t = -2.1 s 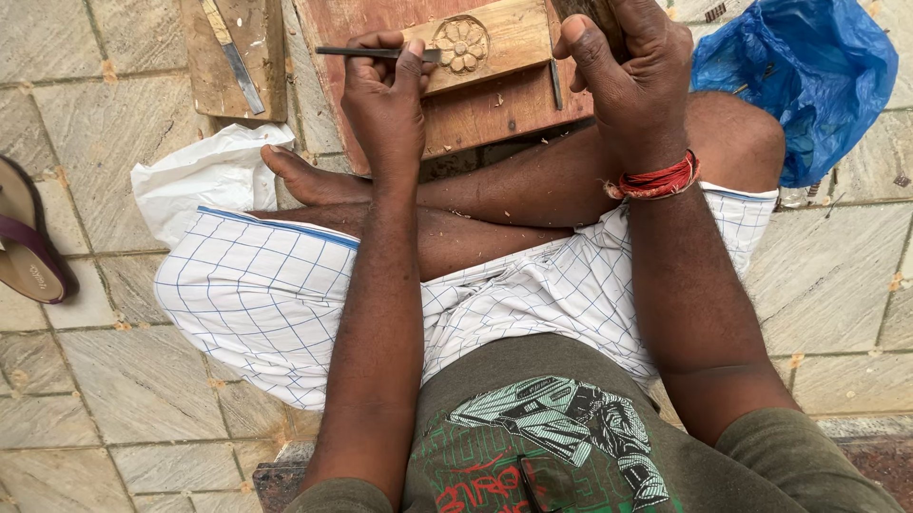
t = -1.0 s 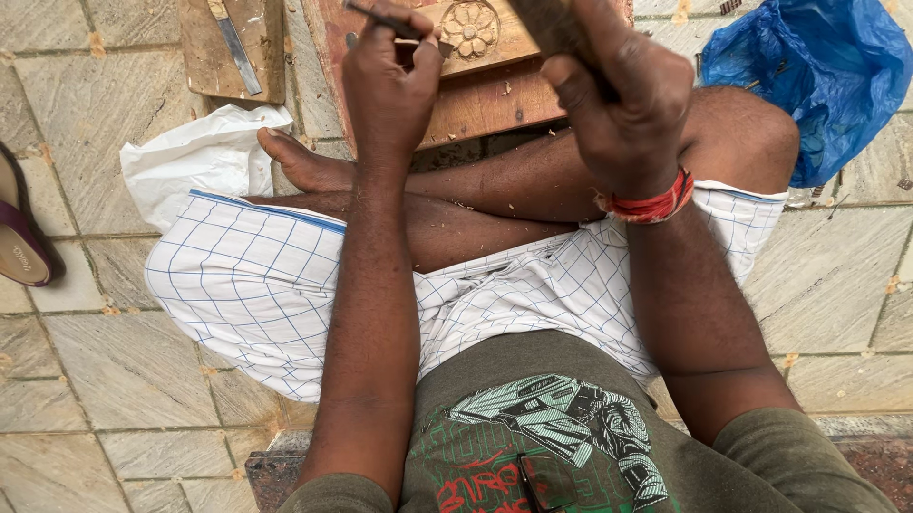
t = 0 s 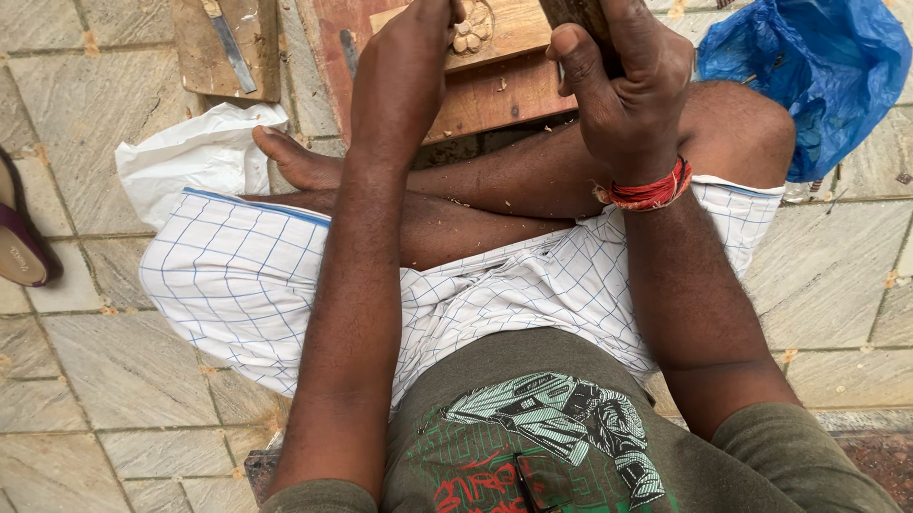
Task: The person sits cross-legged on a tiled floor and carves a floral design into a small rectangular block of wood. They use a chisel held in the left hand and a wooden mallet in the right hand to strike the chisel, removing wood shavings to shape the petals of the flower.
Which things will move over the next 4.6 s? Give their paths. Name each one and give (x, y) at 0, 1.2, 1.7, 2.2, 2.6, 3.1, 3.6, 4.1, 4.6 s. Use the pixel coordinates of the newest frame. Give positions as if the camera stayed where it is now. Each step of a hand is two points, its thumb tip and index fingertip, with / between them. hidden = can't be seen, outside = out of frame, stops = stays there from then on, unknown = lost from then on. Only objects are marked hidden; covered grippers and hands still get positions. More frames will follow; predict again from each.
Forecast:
thin dark metal chisel: (458, 11) (468, 5) (452, 9) (412, 16) (422, 13) (380, 48) (395, 54) (406, 51) (454, 8)
flat wooden mallet stick: (578, 17) (625, 6) (583, 1) (625, 1) (589, 8) (646, 5) (628, 5) (619, 9) outside
left hand: (440, 28)/(447, 5) (441, 22)/(448, 13) (444, 30)/(448, 21) (429, 42)/(433, 33) (430, 30)/(428, 20) (413, 47)/(405, 37) (426, 57)/(411, 65) (434, 56)/(419, 58) (447, 36)/(454, 14)
right hand: (563, 30)/outside outside (566, 14)/outside (597, 2)/outside (571, 27)/outside outside outside (585, 0)/outside (513, 65)/(510, 8)

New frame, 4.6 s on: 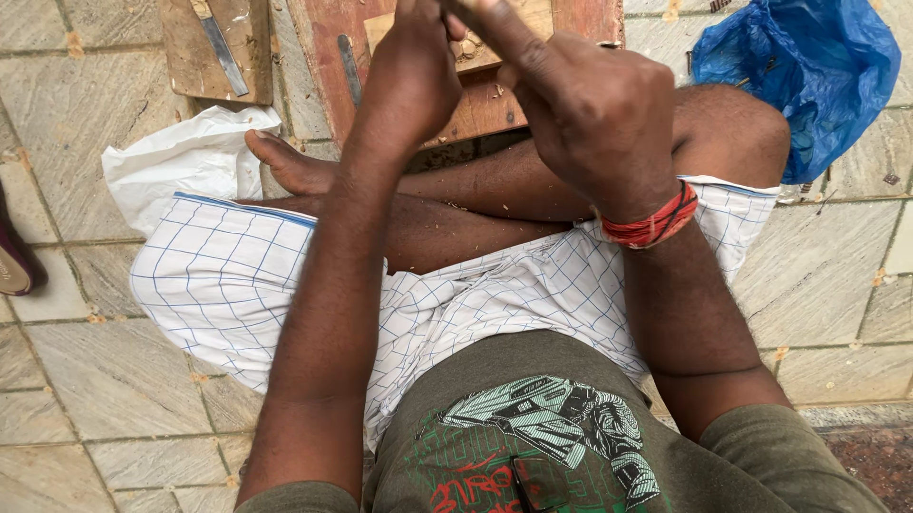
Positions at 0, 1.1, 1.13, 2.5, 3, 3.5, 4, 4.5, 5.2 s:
thin dark metal chisel: (447, 14) (446, 11) (426, 14) (430, 19) (425, 18) (411, 17) (389, 22) (414, 20) (439, 17)
flat wooden mallet stick: (468, 9) outside outside (550, 17) (546, 16) (548, 19) (567, 14) (546, 21) (506, 15)
left hand: (440, 43)/(446, 21) (444, 49)/(445, 25) (441, 47)/(440, 24) (436, 45)/(444, 29) (432, 41)/(440, 29) (427, 34)/(427, 25) (424, 35)/(421, 29) (433, 46)/(437, 37) (449, 37)/(445, 18)
right hand: (506, 73)/(503, 17) (553, 35)/outside (563, 25)/outside (545, 64)/outside (540, 66)/outside (543, 65)/outside (561, 49)/outside (541, 61)/outside (519, 51)/outside

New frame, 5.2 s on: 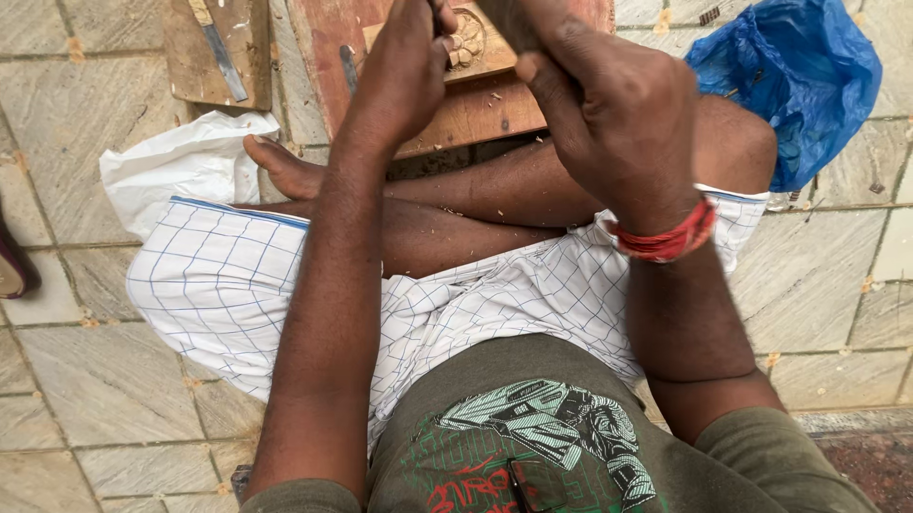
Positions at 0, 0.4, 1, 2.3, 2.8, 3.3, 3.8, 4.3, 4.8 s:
thin dark metal chisel: (437, 20) (438, 25) (417, 22) (464, 13) (416, 25) (401, 56) (387, 86) (394, 92) (396, 87)
flat wooden mallet stick: (506, 20) (569, 17) (608, 14) (540, 15) (603, 16) (362, 27) (225, 221) (240, 179) (248, 163)
left hand: (446, 39)/(443, 21) (439, 42)/(441, 31) (429, 35)/(429, 6) (437, 39)/(452, 22) (428, 49)/(430, 33) (440, 69)/(429, 52) (403, 80)/(408, 69) (408, 90)/(409, 77) (406, 96)/(404, 80)
right hand: (519, 55)/(527, 5) (556, 58)/outside (597, 32)/outside (558, 42)/outside (590, 43)/outside (478, 123)/(471, 79) (416, 252)/(368, 228) (414, 247)/(359, 231) (417, 244)/(366, 220)

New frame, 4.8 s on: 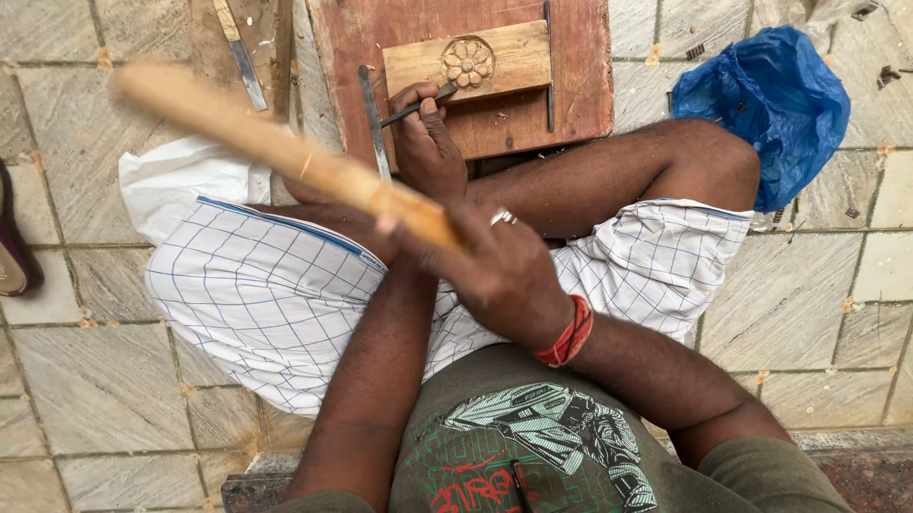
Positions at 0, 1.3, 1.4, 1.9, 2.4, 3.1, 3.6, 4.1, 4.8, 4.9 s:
thin dark metal chisel: (417, 105) (441, 64) (450, 61) (435, 61) (420, 60) (457, 95) (483, 119) (490, 119) (398, 33) (379, 14)
flat wooden mallet stick: (292, 154) (295, 79) (219, 78) (314, 88) (524, 8) (509, 58) (396, 258) (400, 237) (598, 8) outside
left hand: (426, 114)/(424, 100) (437, 69)/(439, 61) (439, 68)/(439, 61) (436, 75)/(431, 60) (429, 62)/(438, 57) (501, 123)/(511, 94) (485, 116)/(507, 98) (500, 127)/(512, 91) (434, 22)/(429, 4) (407, 28)/(397, 18)
right hand: (436, 240)/(396, 209) (428, 93)/(363, 59) (407, 109)/(340, 70) (449, 101)/(393, 67) (571, 85)/(587, 11) (569, 175)/(579, 138) (502, 213)/(517, 179) (518, 182)/(529, 165) (561, 140)/(557, 137) (602, 111)/(584, 107)

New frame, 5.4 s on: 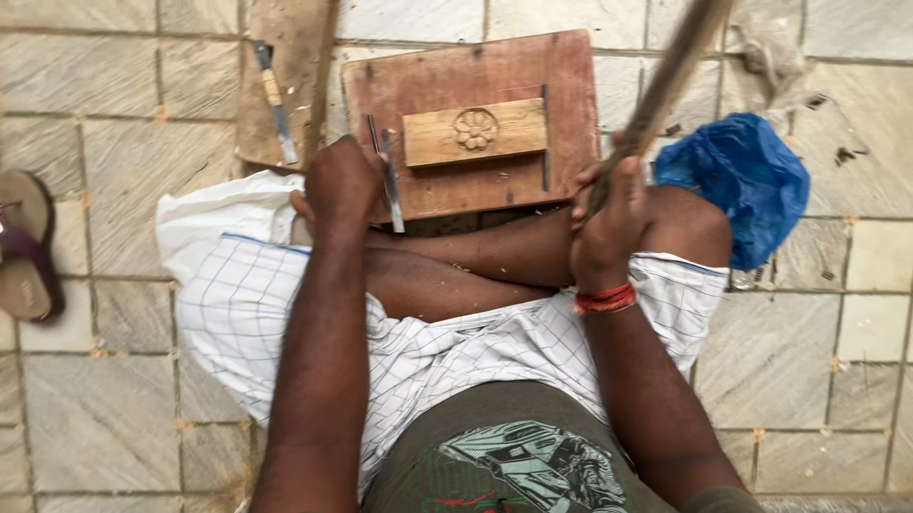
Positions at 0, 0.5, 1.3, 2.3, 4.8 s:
thin dark metal chisel: (545, 137) (524, 127) (427, 99) (423, 86) (417, 140)
flat wooden mallet stick: (668, 78) (770, 88) (721, 82) (394, 37) (332, 47)
left hand: (388, 156)/(367, 163) (537, 176)/(535, 189) (458, 152)/(454, 143) (420, 106)/(414, 96) (428, 133)/(420, 133)
right hand: (638, 162)/(616, 136) (709, 159)/(671, 129) (681, 155)/(661, 121) (437, 77)/(436, 42) (410, 76)/(417, 35)

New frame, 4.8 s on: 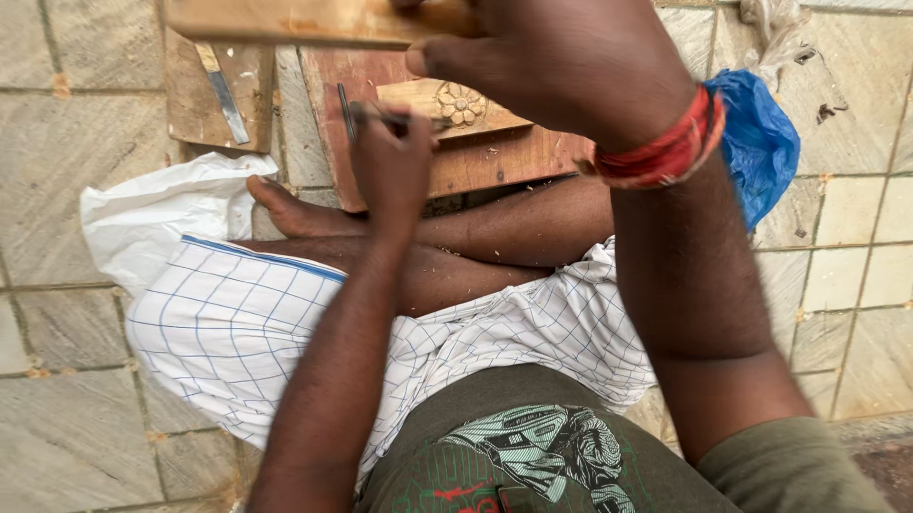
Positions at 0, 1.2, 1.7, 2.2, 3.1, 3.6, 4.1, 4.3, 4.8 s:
thin dark metal chisel: (399, 118) (470, 72) (510, 55) (485, 65) (491, 89) stops
flat wooden mallet stick: (328, 20) (614, 59) (632, 55) (648, 58) (653, 54) (626, 46) (604, 40) (616, 39) (650, 36)
left hand: (419, 114)/(408, 114) (478, 95)/(474, 78) (495, 87)/(495, 71) (485, 67)/(477, 48) (488, 68)/(480, 67) (491, 66)/(488, 68) (494, 66)/(495, 63) stops
right hand: (429, 59)/(435, 5) (636, 82)/(613, 60) (618, 101)/(654, 50) (636, 96)/(667, 52) (667, 61)/(652, 28) (641, 11)/(631, 44) (647, 27)/(644, 63) (635, 37)/(627, 33) (645, 50)/(637, 3)

